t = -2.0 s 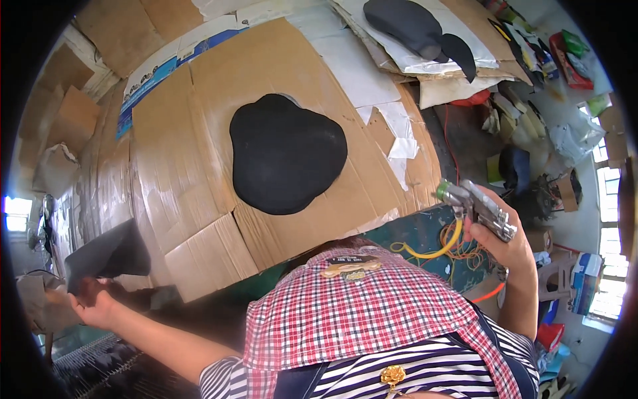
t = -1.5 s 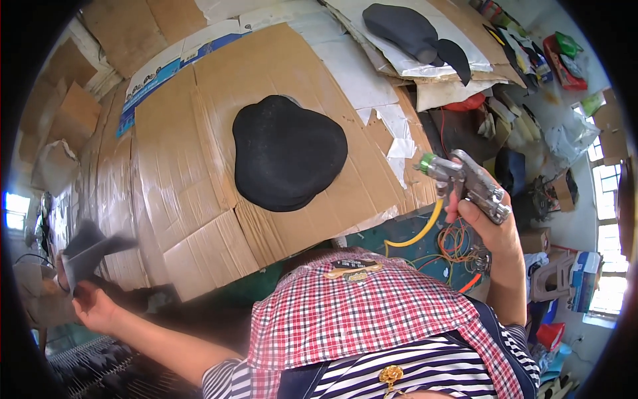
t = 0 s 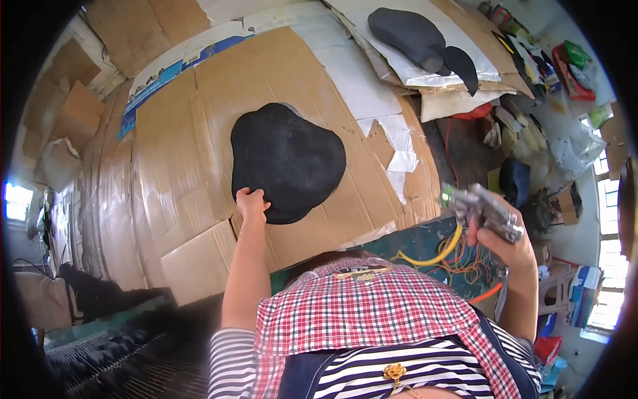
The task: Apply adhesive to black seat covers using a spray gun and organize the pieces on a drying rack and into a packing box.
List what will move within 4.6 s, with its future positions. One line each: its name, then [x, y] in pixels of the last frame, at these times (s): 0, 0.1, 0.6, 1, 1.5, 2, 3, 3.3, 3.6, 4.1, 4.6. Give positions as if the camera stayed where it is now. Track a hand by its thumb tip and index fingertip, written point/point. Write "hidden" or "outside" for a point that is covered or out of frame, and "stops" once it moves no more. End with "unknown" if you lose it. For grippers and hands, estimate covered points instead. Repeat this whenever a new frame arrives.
metal spray gun: [480, 209] [471, 231] [465, 212] [373, 193] [295, 152] [304, 152] [453, 257] [450, 214] [461, 246] [455, 229] [477, 220]
black seat cover: [287, 161] [289, 159] [287, 155] [287, 118] [257, 28] [45, 217] hidden hidden hidden hidden hidden
left hand: [261, 189]/[254, 187] [268, 192]/[259, 189] [269, 192]/[258, 186] [285, 143]/[279, 134] [229, 90]/[229, 84] [38, 258]/[37, 252] [101, 271]/[101, 266] [137, 242]/[136, 239] [169, 224]/[164, 220] [259, 199]/[249, 190] [259, 195]/[253, 193]
right hand: [478, 239]/[470, 194] [474, 255]/[463, 211] [469, 230]/[460, 189] [376, 207]/[360, 182] [294, 146]/[283, 154] [302, 152]/[293, 155] [451, 285]/[448, 238] [440, 248]/[440, 195] [459, 272]/[455, 230] [454, 251]/[446, 199] [471, 254]/[465, 210]

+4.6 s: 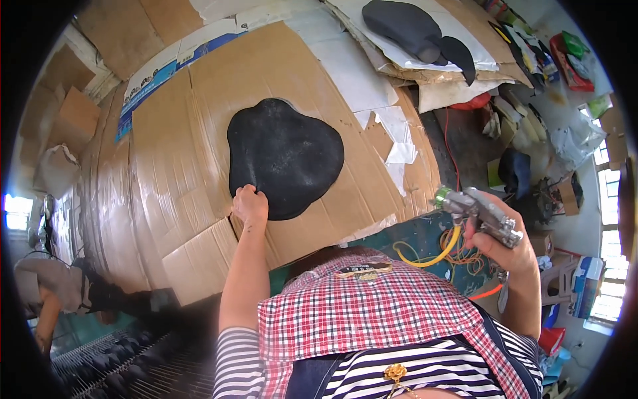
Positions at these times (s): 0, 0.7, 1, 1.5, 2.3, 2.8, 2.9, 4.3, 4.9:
metal spray gun: [478, 212] [472, 207] [374, 195] [310, 149] [310, 145] [368, 167] [390, 138] [363, 130] [363, 130]
black seat cover: [284, 159] [285, 154] [295, 128] [223, 65] [45, 289] hidden hidden hidden hidden
left hand: [259, 192]/[253, 190] [266, 187]/[257, 182] [283, 123]/[279, 115] [133, 93]/[134, 86] [90, 311]/[85, 308] [215, 228]/[211, 223] [242, 196]/[236, 198] [263, 211]/[257, 212] [265, 206]/[251, 202]
right hand: [473, 248]/[466, 202] [467, 239]/[460, 192] [375, 211]/[359, 183] [303, 147]/[297, 154] [310, 141]/[303, 150] [367, 176]/[360, 167] [389, 152]/[387, 135] [326, 184]/[315, 165] [328, 159]/[322, 136]

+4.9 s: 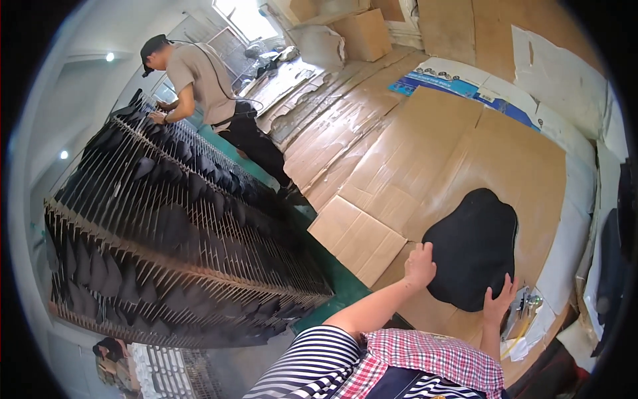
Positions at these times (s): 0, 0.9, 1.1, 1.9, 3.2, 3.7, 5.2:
black seat cover: [472, 249] [478, 247] [476, 248] [495, 236] [495, 236] [495, 236] hidden
wire drying rack with black covers: [164, 234] [164, 234] [164, 234] [164, 234] [155, 184] [169, 182] [163, 147]
left hand: [433, 264]/[431, 250] [445, 291]/[458, 271] [446, 288]/[456, 270] [311, 273]/[309, 265] [171, 236]/[155, 237] [172, 213]/[161, 215] [166, 157]/[161, 158]
right hand: [492, 290]/[508, 274] [500, 293]/[515, 284] [512, 296]/[524, 288] [415, 267]/[414, 261] [332, 202]/[329, 188] [326, 197]/[324, 185] [255, 152]/[256, 151]

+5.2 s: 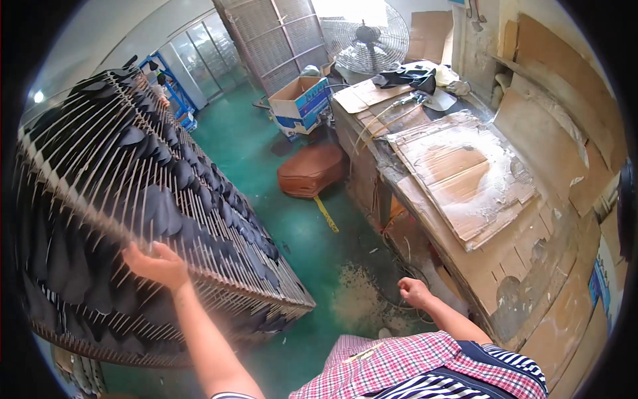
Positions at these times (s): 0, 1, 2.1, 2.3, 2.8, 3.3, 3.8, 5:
wire drying rack with black covers: [140, 219] [183, 135] [207, 148] [207, 148] [207, 148] [207, 148] [207, 148] hidden
left hand: [151, 241]/[129, 243] [191, 170]/[184, 166] [260, 130]/[260, 131] [250, 135]/[250, 136] [253, 131]/[253, 133] [267, 103]/[269, 103] [304, 102]/[306, 104] [314, 118]/[315, 120]
right hand: [402, 292]/[400, 286] [324, 182]/[325, 181] [298, 104]/[301, 104] [311, 118]/[317, 119] [324, 120]/[330, 119] [319, 122]/[324, 122] [315, 121]/[318, 120] [314, 118]/[320, 121]

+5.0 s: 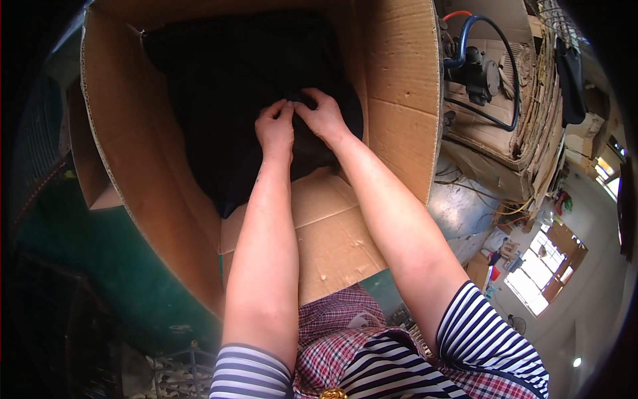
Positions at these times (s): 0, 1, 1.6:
left hand: [286, 102]/[283, 99] [284, 107]/[281, 110] [281, 111]/[272, 89]

